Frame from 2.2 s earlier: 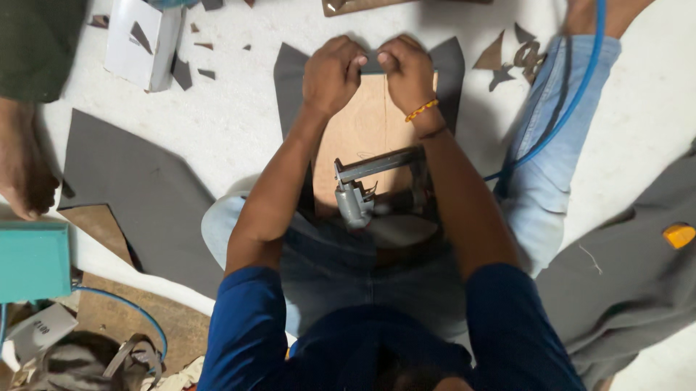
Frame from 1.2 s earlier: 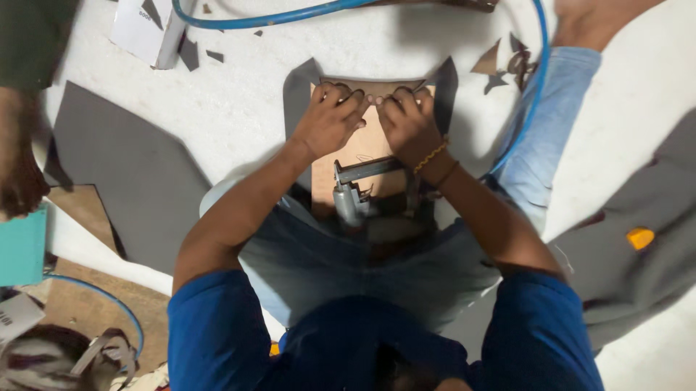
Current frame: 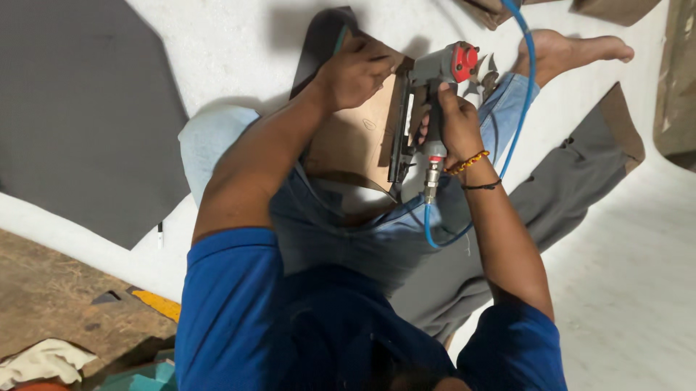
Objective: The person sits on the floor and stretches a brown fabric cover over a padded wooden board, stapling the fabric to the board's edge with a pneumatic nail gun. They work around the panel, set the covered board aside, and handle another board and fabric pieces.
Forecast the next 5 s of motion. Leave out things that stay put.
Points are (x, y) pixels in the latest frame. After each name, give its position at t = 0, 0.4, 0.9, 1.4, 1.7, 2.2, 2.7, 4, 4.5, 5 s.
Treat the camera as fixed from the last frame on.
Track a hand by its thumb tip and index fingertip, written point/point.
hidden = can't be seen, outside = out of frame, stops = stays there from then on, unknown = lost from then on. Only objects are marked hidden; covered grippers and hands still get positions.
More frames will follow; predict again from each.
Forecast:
wooden board with brown fabric cover: (357, 117) (352, 116) (370, 118) (371, 116) (371, 116) (371, 116) (354, 102) (363, 112) (361, 109) (356, 106)
grey and red pneumatic nail gun: (432, 109) (429, 105) (495, 126) (509, 190) (480, 194) (487, 196) stops
left hand: (386, 84)/(398, 67) (386, 77)/(388, 68) (388, 78)/(397, 67) (410, 299)/(436, 304) (478, 383)/outside (360, 100)/(343, 102) (297, 84)/(265, 69) (412, 140)/(422, 120) (408, 115)/(405, 95) (400, 122)/(421, 72)
right hand: (444, 83)/(432, 106) (440, 80)/(426, 106) (493, 117)/(502, 115) (494, 194)/(511, 193) (458, 192)/(479, 189) (483, 202)/(488, 197) (373, 131)/(407, 104) (420, 119)/(422, 121) (400, 123)/(399, 120) (445, 177)/(444, 175)

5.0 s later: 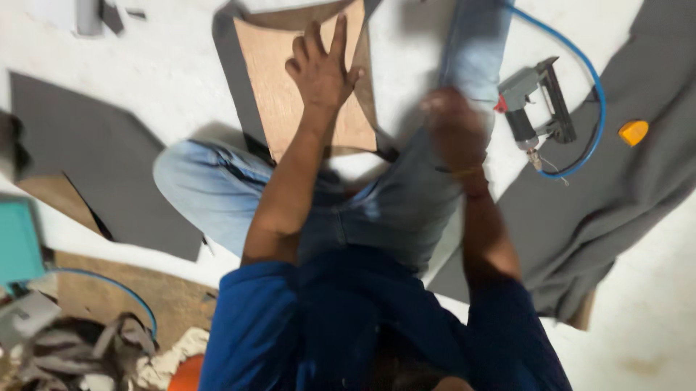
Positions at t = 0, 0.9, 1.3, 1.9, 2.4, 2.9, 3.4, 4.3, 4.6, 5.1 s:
wooden board with brown fabric cover: (304, 81) (313, 89) (318, 90) (317, 93) (320, 92) (319, 95) (319, 95) (317, 88) (312, 79) (307, 84)
grey and red pneumatic nail gun: (533, 106) (471, 66) (398, 57) (412, 71) (407, 69) (411, 65) (403, 74) (592, 32) (532, 76) (530, 82)
left hand: (364, 72)/(343, 10) (361, 82)/(369, 39) (365, 80)/(374, 32) (363, 80)/(374, 33) (361, 82)/(377, 36) (360, 83)/(378, 35) (364, 88)/(377, 34) (283, 46)/(268, 23) (241, 81)/(215, 85) (238, 78)/(234, 89)
right hand: (437, 106)/(437, 105) (491, 87)/(490, 54) (428, 72)/(418, 46) (435, 86)/(426, 63) (431, 84)/(420, 60) (432, 82)/(429, 64) (425, 90)/(416, 68) (580, 71)/(593, 50) (513, 97)/(520, 85) (402, 81)/(409, 58)

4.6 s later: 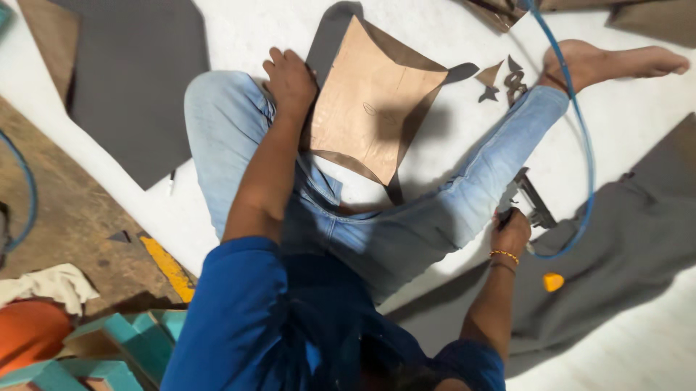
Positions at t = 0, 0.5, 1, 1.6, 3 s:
wooden board with brown fabric cover: (372, 103) (369, 104) (396, 101) (424, 143) (413, 146)
left hand: (316, 66)/(292, 54) (322, 62)/(310, 67) (392, 126)/(390, 120) (431, 203)/(431, 194) (416, 129)/(423, 98)
right hand: (498, 212)/(507, 205) (444, 148)/(459, 136) (388, 118)/(395, 108) (472, 124)/(459, 134) (446, 138)/(430, 129)

